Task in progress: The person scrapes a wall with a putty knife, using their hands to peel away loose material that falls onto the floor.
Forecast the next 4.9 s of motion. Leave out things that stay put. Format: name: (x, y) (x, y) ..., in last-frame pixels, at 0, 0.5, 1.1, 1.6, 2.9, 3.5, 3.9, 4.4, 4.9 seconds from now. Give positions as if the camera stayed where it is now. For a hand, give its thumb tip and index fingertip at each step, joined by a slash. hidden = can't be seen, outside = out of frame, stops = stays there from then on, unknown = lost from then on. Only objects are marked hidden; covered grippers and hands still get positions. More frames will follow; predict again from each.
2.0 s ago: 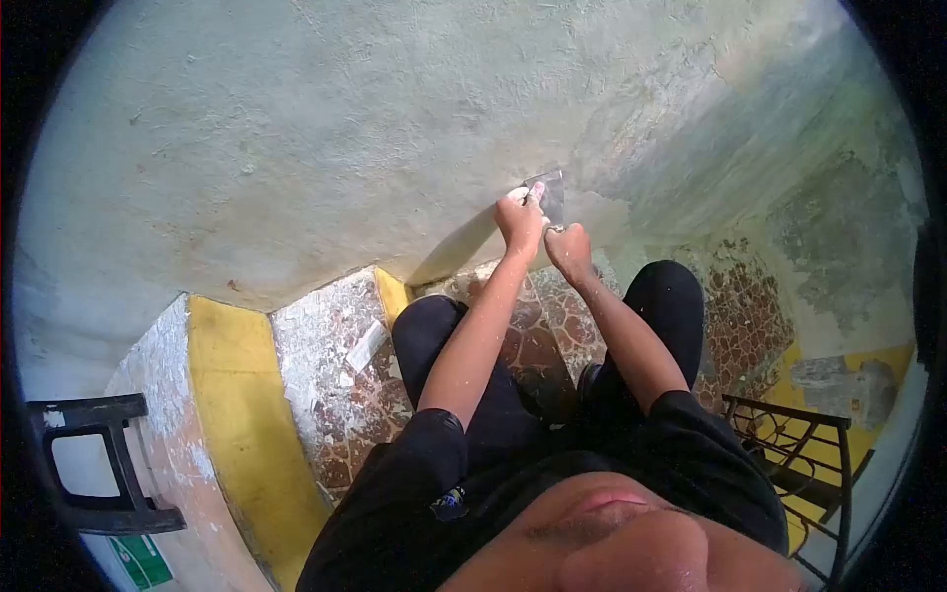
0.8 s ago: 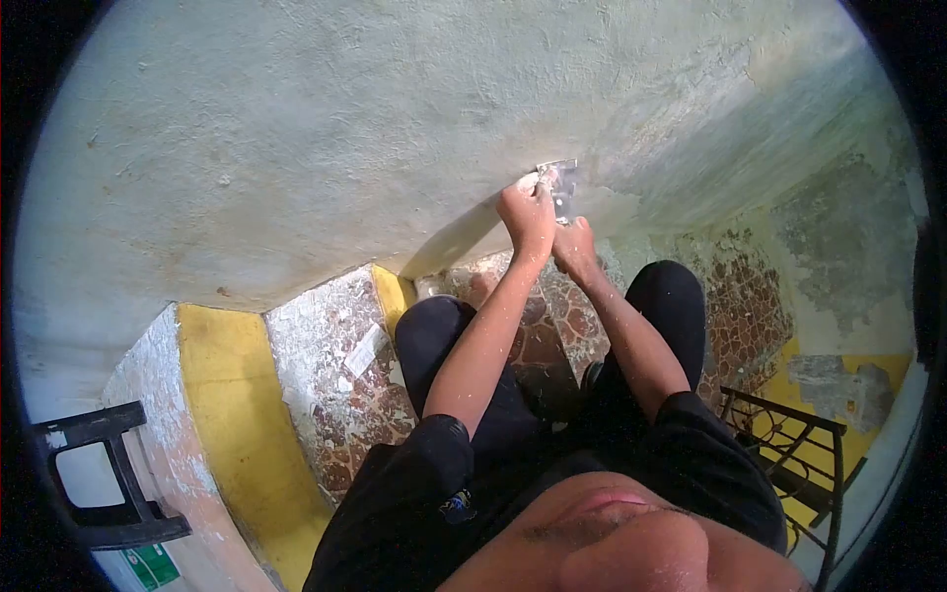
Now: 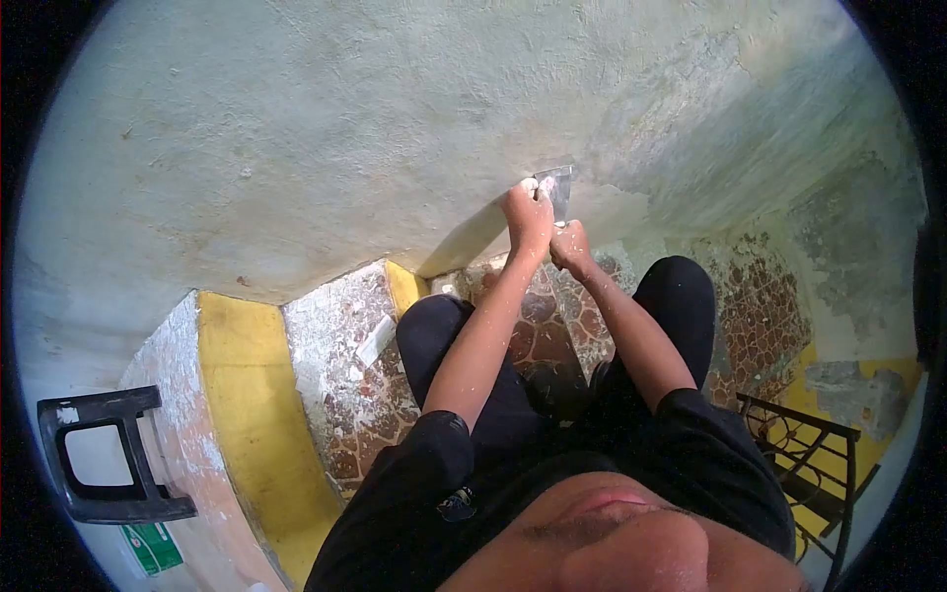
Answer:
metal putty knife with yellow handle: (559, 204) (554, 196) (607, 145) (608, 202) (592, 195) (590, 186) (591, 192) (568, 201) (563, 195)
left hand: (545, 178)/(540, 199) (539, 172)/(536, 181) (593, 123)/(588, 129) (598, 174)/(594, 187) (578, 164)/(576, 171) (571, 159)/(570, 162) (570, 155)/(570, 159) (550, 179)/(552, 179) (548, 165)/(545, 167)
right hand: (544, 222)/(548, 245) (536, 220)/(542, 241) (575, 157)/(567, 176) (578, 227)/(583, 246) (588, 218)/(597, 226) (586, 210)/(591, 221) (577, 218)/(577, 232) (562, 227)/(569, 236) (550, 216)/(556, 228)

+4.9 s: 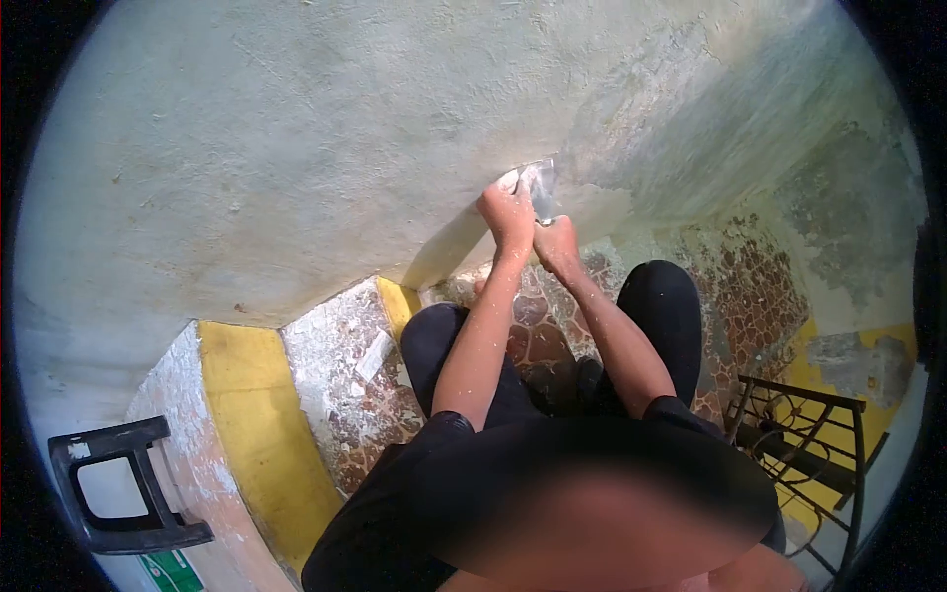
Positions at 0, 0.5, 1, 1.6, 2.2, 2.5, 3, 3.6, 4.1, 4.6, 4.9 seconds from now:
metal putty knife with yellow handle: (543, 200) (553, 195) (541, 203) (532, 210) (532, 208) (525, 197) (525, 200) (546, 205) (545, 203) (551, 177) (546, 203)
left hand: (525, 172)/(523, 174) (530, 167)/(534, 173) (527, 167)/(520, 164) (522, 193)/(519, 200) (519, 189)/(517, 204) (512, 176)/(513, 189) (519, 182)/(509, 182) (534, 181)/(531, 192) (533, 179)/(528, 184) (537, 145)/(537, 155) (539, 174)/(533, 183)
right hand: (532, 221)/(539, 232) (556, 219)/(564, 227) (526, 230)/(529, 244) (523, 230)/(532, 248) (529, 232)/(539, 240) (521, 216)/(530, 227) (492, 218)/(489, 243) (533, 231)/(536, 241) (539, 229)/(544, 237) (542, 202)/(546, 212) (524, 226)/(532, 244)

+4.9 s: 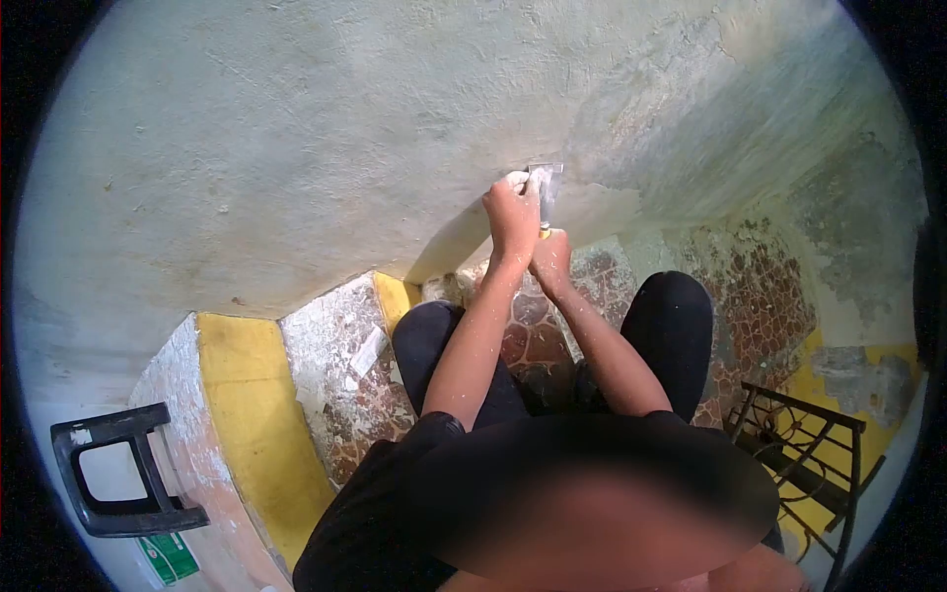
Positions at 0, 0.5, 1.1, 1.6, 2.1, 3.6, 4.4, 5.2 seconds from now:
metal putty knife with yellow handle: (546, 204) (540, 204) (544, 194) (590, 159) (556, 197) (580, 166) (539, 201) (539, 199)
left hand: (539, 174)/(532, 183) (525, 175)/(523, 184) (531, 164)/(527, 171) (559, 156)/(562, 154) (545, 172)/(540, 185) (541, 150)/(552, 162) (518, 171)/(518, 179) (516, 169)/(517, 171)
right hand: (523, 226)/(531, 245) (531, 232)/(537, 244) (531, 220)/(538, 234) (563, 180)/(558, 199) (545, 222)/(552, 230) (559, 190)/(556, 210) (528, 227)/(539, 244) (528, 231)/(536, 244)

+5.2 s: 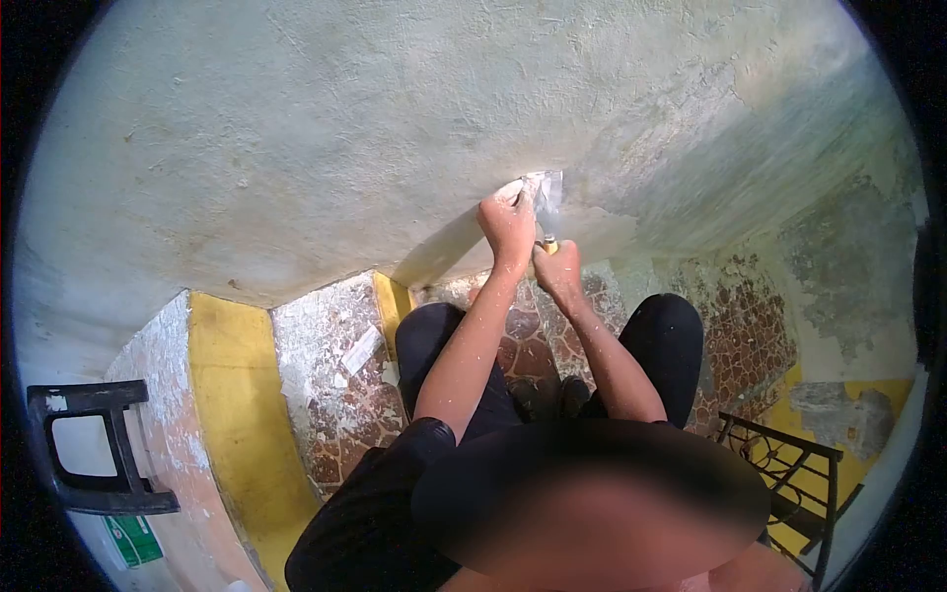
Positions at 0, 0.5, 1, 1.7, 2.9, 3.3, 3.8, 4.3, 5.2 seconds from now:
metal putty knife with yellow handle: (547, 216) (582, 197) (540, 219) (533, 212) (539, 217) (538, 215) (575, 167) (559, 205) (628, 145)
left hand: (531, 185)/(531, 186) (536, 187)/(533, 189) (522, 190)/(524, 199) (517, 183)/(515, 196) (519, 188)/(522, 199) (519, 185)/(521, 190) (531, 170)/(537, 164) (536, 184)/(537, 198) (596, 134)/(598, 135)
right hand: (533, 245)/(539, 259) (544, 223)/(546, 241) (535, 246)/(542, 254) (524, 238)/(530, 246) (528, 244)/(538, 258) (525, 243)/(535, 260) (538, 187)/(540, 208) (536, 224)/(537, 241) (589, 169)/(585, 185)

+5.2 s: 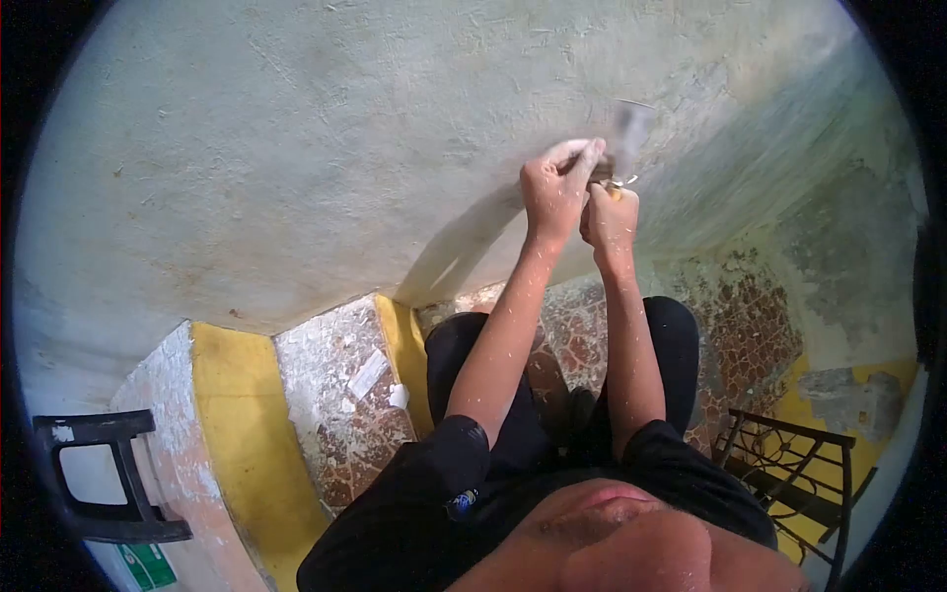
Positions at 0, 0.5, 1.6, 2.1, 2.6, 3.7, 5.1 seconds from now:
metal putty knife with yellow handle: (624, 154) (564, 220) (556, 219) (543, 227) (542, 223) (542, 233) (543, 216)
left hand: (592, 145)/(595, 147) (560, 203)/(553, 222) (553, 197)/(545, 218) (538, 203)/(534, 220) (534, 195)/(530, 193) (531, 214)/(532, 227) (534, 209)/(527, 205)
right hand: (587, 180)/(583, 197) (549, 246)/(556, 254) (540, 251)/(548, 264) (529, 261)/(532, 269) (506, 252)/(518, 274) (518, 263)/(528, 281) (517, 241)/(518, 263)

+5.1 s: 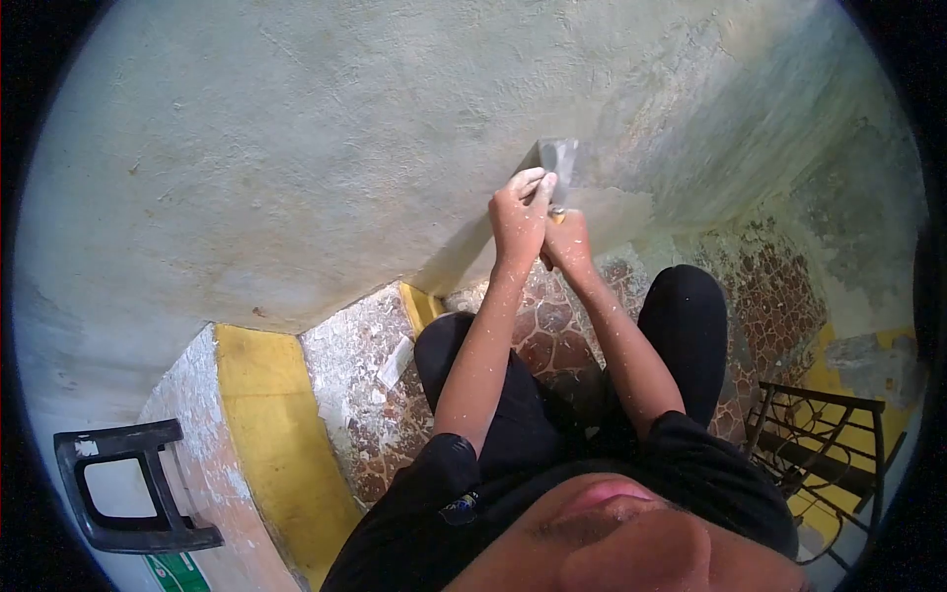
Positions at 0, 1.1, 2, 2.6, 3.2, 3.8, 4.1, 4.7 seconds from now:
metal putty knife with yellow handle: (559, 185) (553, 193) (571, 199) (563, 199) (549, 197) (554, 195) (555, 207) (549, 203)
left hand: (549, 177)/(542, 175) (544, 162)/(540, 166) (551, 178)/(554, 183) (540, 176)/(544, 181) (532, 173)/(529, 172) (543, 177)/(538, 177) (540, 189)/(539, 198) (531, 184)/(535, 196)
right hand: (536, 213)/(539, 235) (526, 226)/(534, 242) (566, 234)/(588, 254) (568, 227)/(578, 235) (528, 225)/(540, 244) (520, 221)/(521, 242) (537, 227)/(545, 246) (542, 227)/(555, 241)

